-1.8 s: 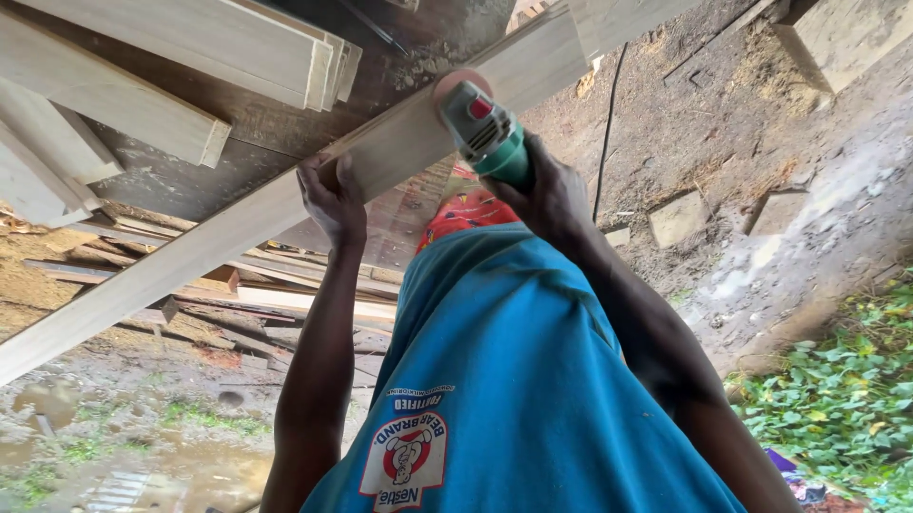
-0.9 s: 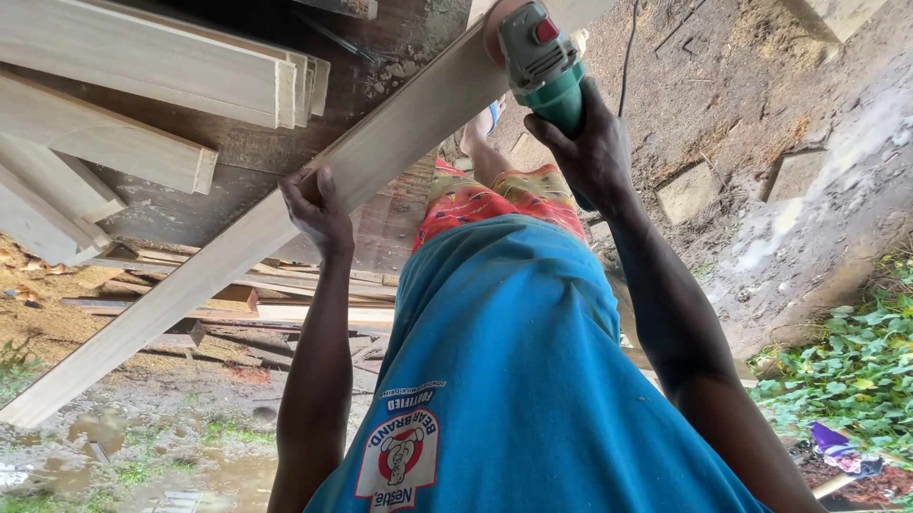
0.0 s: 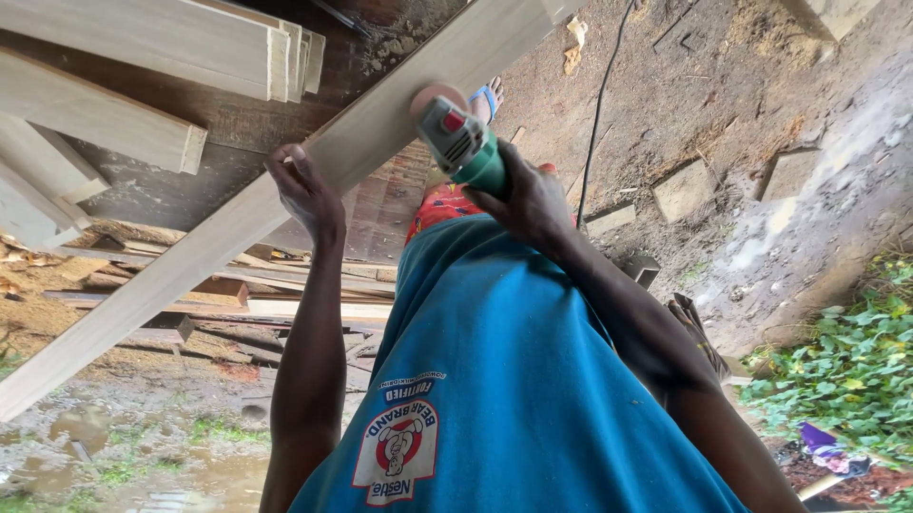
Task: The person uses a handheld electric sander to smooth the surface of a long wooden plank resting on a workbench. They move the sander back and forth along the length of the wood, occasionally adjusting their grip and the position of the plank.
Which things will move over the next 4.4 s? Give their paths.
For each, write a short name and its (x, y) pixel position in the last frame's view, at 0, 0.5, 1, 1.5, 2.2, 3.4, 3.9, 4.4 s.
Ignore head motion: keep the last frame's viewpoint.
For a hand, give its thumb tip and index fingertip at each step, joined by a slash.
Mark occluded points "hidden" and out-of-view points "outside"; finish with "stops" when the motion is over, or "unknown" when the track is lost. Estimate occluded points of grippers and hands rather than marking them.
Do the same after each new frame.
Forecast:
green handheld electric sander: (465, 147) (518, 114) (483, 126) (431, 133) (512, 69) (530, 100) (441, 153) (394, 155)
short pale wooden board: (425, 91) (415, 96) (405, 99) (402, 95) (400, 95) (389, 106) (361, 122) (374, 109)
left hand: (295, 149)/(295, 149) (304, 148)/(303, 155) (281, 162)/(300, 155) (308, 145)/(302, 155) (308, 150)/(302, 159) (276, 174)/(286, 154) (235, 192)/(288, 164) (326, 190)/(288, 170)
right hand: (465, 194)/(488, 145) (509, 164)/(540, 126) (481, 178)/(512, 134) (437, 184)/(458, 128) (499, 122)/(526, 95) (515, 147)/(534, 124) (448, 199)/(475, 160) (406, 200)/(423, 150)

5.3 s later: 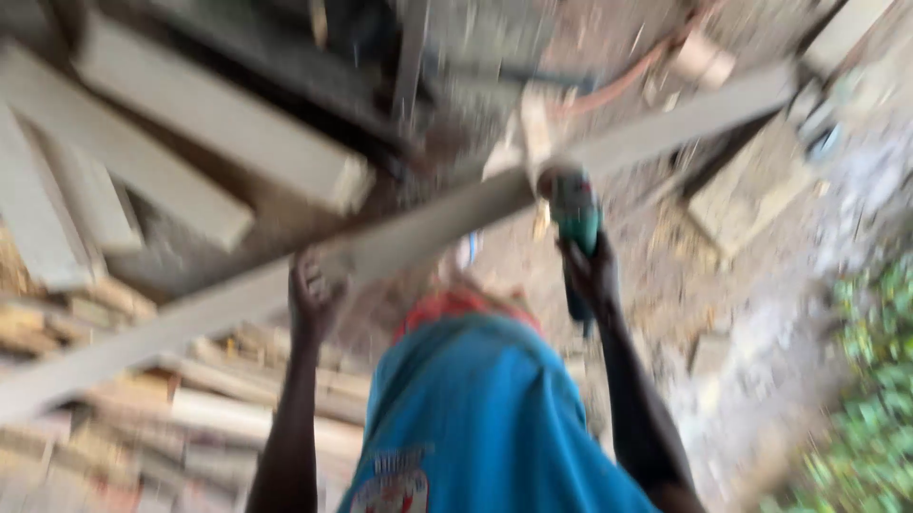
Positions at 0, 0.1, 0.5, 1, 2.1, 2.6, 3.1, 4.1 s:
green handheld electric sander: (575, 214) (595, 228) (628, 249) (644, 233) (644, 201) (663, 241) (655, 255) (623, 325)
short brownish wooden board: (221, 114) (221, 114) (221, 114) (221, 114) (221, 114) (221, 114) (221, 114) (408, 197)
left hand: (348, 281)/(310, 258) (366, 283)/(318, 251) (409, 272)/(376, 224) (408, 274)/(380, 228) (416, 134)/(432, 118) outside (242, 97)/(268, 35) (395, 185)/(393, 162)
right hand: (553, 236)/(573, 239) (575, 248)/(591, 251) (610, 265)/(614, 266) (624, 255)/(634, 246) (548, 228)/(554, 222) (645, 276)/(649, 272) (626, 271)/(642, 259) (591, 343)/(612, 332)

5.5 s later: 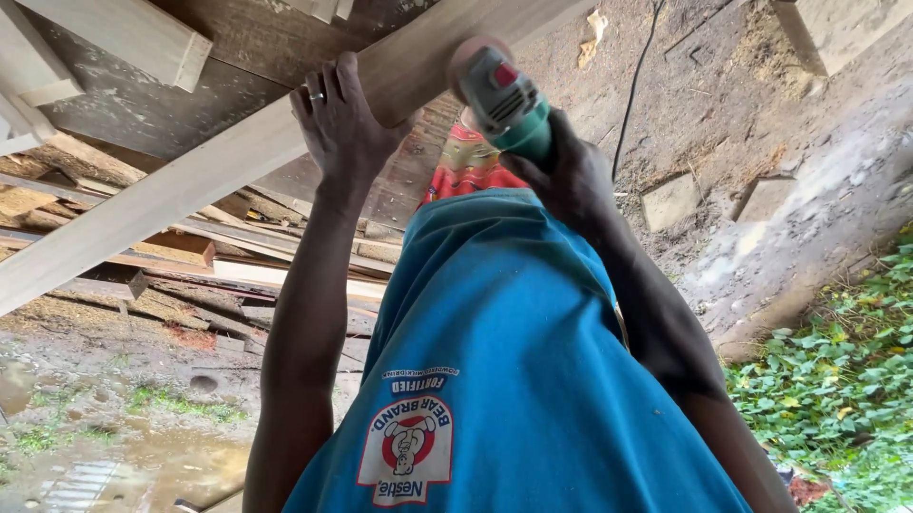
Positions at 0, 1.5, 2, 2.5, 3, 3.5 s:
green handheld electric sander: (509, 108) (630, 49) (528, 92) (497, 92) (576, 41) (631, 12)
short brownish wooden board: (449, 50) (471, 24) (455, 35) (459, 23) (457, 29) (452, 28)
left hand: (419, 108)/(347, 55) (409, 119)/(349, 56) (393, 132)/(327, 59) (388, 129)/(334, 71) stops
right hand: (505, 160)/(537, 122) (604, 93)/(630, 86) (510, 140)/(552, 125) (484, 141)/(516, 108) (551, 96)/(586, 74) (595, 58)/(621, 52)

